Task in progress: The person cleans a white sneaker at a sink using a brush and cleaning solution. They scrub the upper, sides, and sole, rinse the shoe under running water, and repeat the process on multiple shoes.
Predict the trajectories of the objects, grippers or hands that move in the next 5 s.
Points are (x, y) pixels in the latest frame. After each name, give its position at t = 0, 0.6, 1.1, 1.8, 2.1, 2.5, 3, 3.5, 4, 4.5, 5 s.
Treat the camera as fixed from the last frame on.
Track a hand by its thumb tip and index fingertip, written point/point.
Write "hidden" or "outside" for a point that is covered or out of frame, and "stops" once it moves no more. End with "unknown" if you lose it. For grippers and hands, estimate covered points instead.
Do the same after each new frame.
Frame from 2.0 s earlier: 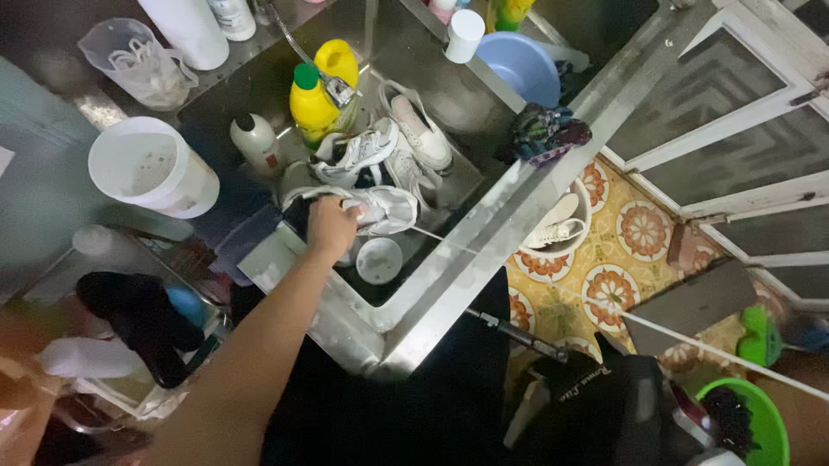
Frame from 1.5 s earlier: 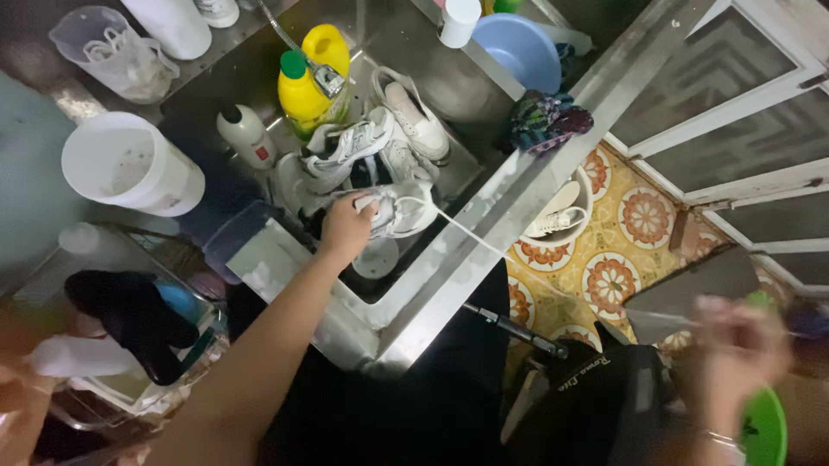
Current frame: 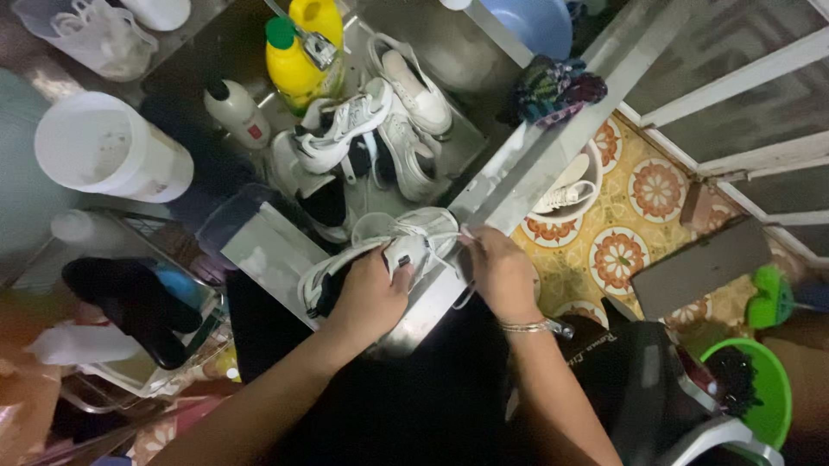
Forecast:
white New Balance sneaker: (382, 259) (392, 164) (367, 152) stops
white shoelace: (447, 252) (653, 228) (494, 281) (376, 266) (372, 255) (343, 261) hidden hidden hidden outside outside
left hand: (409, 266)/(394, 242) (405, 189)/(380, 159) (448, 286)/(431, 287) (373, 220)/(376, 232) (356, 229)/(368, 214) (335, 224)/(372, 198) (299, 248)/(340, 202) (263, 231)/(285, 245) (39, 112)/(72, 102) outside (284, 207)/(282, 196)
right hand: (458, 240)/(466, 231) (652, 224)/(641, 223) (559, 243)/(556, 242) (420, 243)/(399, 228) (381, 227)/(389, 206) (335, 231)/(307, 185) (296, 302)/(306, 291) (336, 225)/(328, 159) (454, 123)/(462, 119) (482, 126)/(493, 126) (380, 60)/(373, 62)

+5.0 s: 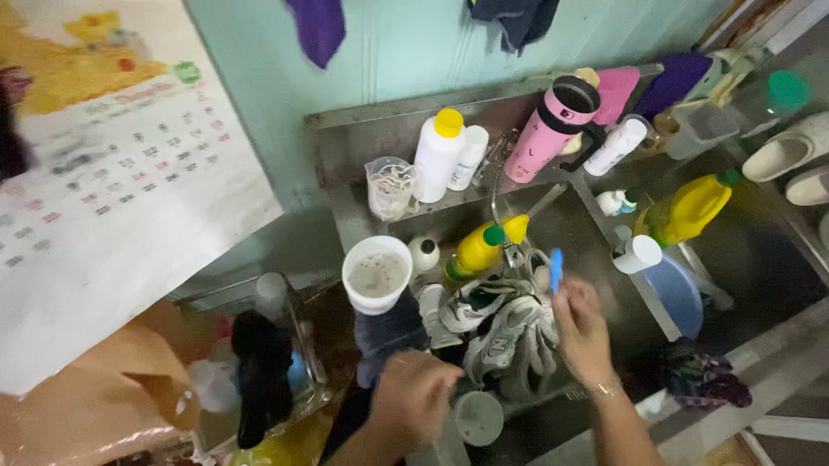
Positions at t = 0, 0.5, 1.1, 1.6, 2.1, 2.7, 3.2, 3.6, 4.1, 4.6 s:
blue toothbrush: (556, 272) (427, 154) (421, 166) (415, 150) (414, 146) (421, 162) (409, 171) (402, 166) (404, 171) (399, 177)
white plastic tub: (377, 274) (377, 274) (377, 274) (391, 270) (397, 272) (395, 272) stops
left hand: (453, 381)/(458, 374) (459, 386)/(452, 391) (429, 305)/(364, 242) (412, 286)/(377, 239) (416, 287)/(385, 243) (413, 288)/(385, 247) stops
right hand: (556, 300)/(545, 295) (426, 145)/(432, 148) (422, 165)/(422, 161) (422, 146)/(426, 142) (418, 137)/(426, 130) (422, 156)/(421, 149) (411, 165)/(413, 161) (408, 160)/(405, 154) (407, 164)/(412, 160) (406, 177)/(401, 165)

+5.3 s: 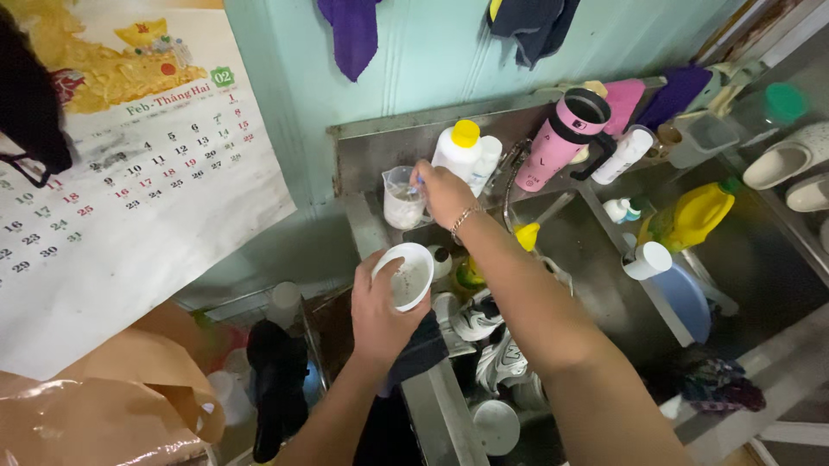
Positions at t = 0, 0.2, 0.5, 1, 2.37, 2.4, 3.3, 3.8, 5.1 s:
white New Balance sneaker: (500, 362) (500, 362) (500, 362) (500, 362) (557, 338) (565, 341) (566, 351) stops
white New Balance sneaker: (477, 316) (477, 316) (477, 316) (477, 316) (477, 316) (477, 316) (522, 367) (529, 389) (411, 423)
white plastic tub: (403, 277) (404, 278) (403, 276) (395, 272) (373, 289) stops
left hand: (425, 289)/(398, 258) (426, 290)/(399, 258) (424, 288)/(397, 257) (425, 286)/(371, 250) (474, 383)/(480, 370) (478, 377)/(484, 363) (502, 398)/(494, 395) (491, 465)/(505, 448) (376, 413)/(404, 418)
right hand: (425, 180)/(421, 172) (427, 170)/(425, 162) (425, 178)/(422, 172) (440, 204)/(478, 161) (573, 347)/(575, 349) (580, 348)/(583, 350) (562, 369)/(530, 350) (582, 375)/(539, 340) (448, 340)/(442, 322)

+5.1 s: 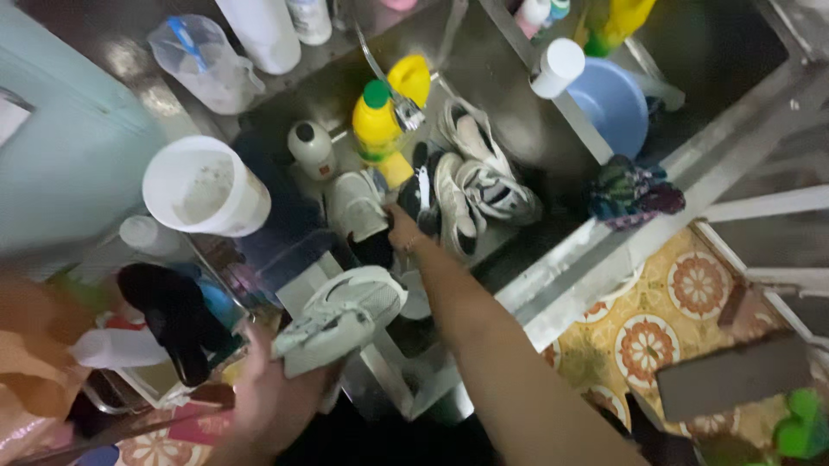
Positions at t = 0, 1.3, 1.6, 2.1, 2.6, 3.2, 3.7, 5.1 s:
white New Balance sneaker: (339, 320) (349, 315) (345, 307) (405, 359) (451, 347) (455, 346) stops
white scrub brush: hidden hidden (203, 188) (524, 323) (518, 328) (515, 325) (532, 316) (464, 378)
left hand: (275, 331)/(320, 322) (382, 304)/(385, 291) (371, 294)/(380, 294) (413, 335)/(436, 322) (455, 319)/(474, 314) (450, 311)/(475, 312) (442, 313)/(478, 312) (441, 327)/(480, 334)
right hand: (387, 221)/(377, 203) (229, 181)/(242, 174) (227, 164)/(250, 150) (521, 354)/(527, 304) (529, 355)/(534, 323) (519, 354)/(522, 331) (515, 353)/(522, 346) (487, 391)/(483, 382)

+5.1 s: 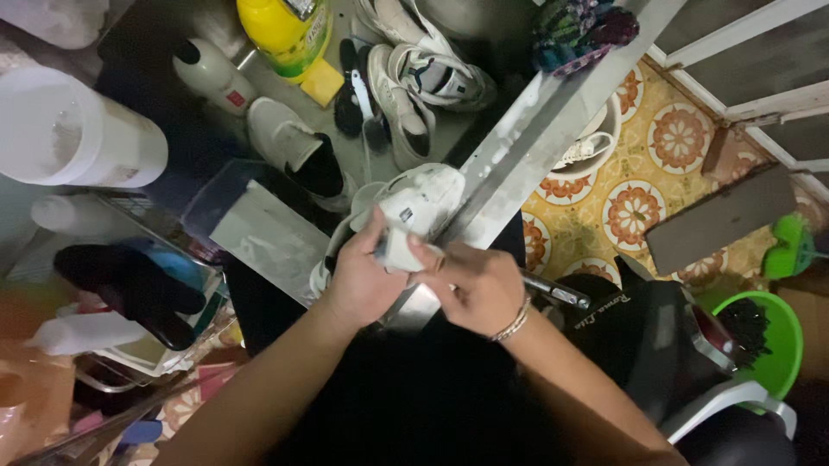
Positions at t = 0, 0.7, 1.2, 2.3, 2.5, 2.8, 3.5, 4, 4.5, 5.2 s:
white scrub brush: (408, 254) (425, 208) (401, 250) (393, 275) (443, 206) (455, 189) (413, 243) (467, 202) (440, 214) (484, 182)
left hand: (375, 211)/(419, 208) (370, 218)/(412, 212) (364, 210)/(409, 221) (362, 207)/(412, 210) (365, 213)/(412, 209) (392, 224)/(419, 216) (423, 250)/(432, 231) (395, 213)/(421, 207) (381, 200)/(425, 196) (394, 205)/(429, 202)
right hand: (434, 260)/(428, 252) (428, 252)/(418, 228) (427, 259)/(412, 232) (427, 278)/(410, 255) (438, 248)/(438, 231) (450, 232)/(454, 219) (433, 259)/(428, 231) (466, 229)/(468, 208) (465, 232)/(460, 211) (473, 221)/(471, 205)

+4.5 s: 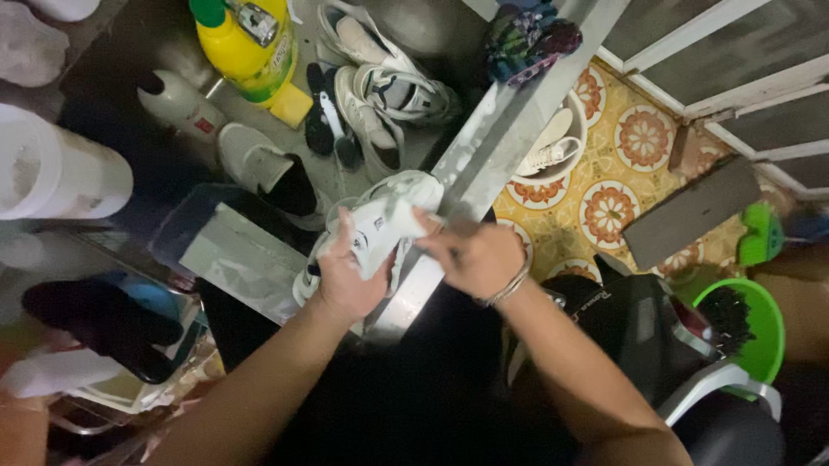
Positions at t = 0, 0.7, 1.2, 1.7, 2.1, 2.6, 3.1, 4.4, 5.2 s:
white New Balance sneaker: (376, 230) (377, 230) (382, 229) (379, 224) (381, 227) (381, 227) (376, 227) (346, 246) (352, 242)
white scrub brush: (409, 220) (448, 185) (419, 225) (423, 237) (442, 215) (421, 247) (463, 187) (428, 203) (415, 212)
left hand: (348, 210)/(393, 204) (363, 214)/(398, 209) (357, 207)/(398, 204) (353, 201)/(394, 203) (354, 196)/(396, 198) (350, 199)/(393, 200) (330, 211)/(393, 199) (400, 302)/(392, 243) (413, 298)/(397, 239)
right hand: (434, 235)/(428, 215) (441, 224)/(438, 208) (433, 235)/(439, 225) (441, 247)/(444, 232) (439, 242)/(442, 219) (437, 248)/(439, 223) (458, 224)/(463, 204) (425, 235)/(431, 228) (417, 239)/(424, 229)

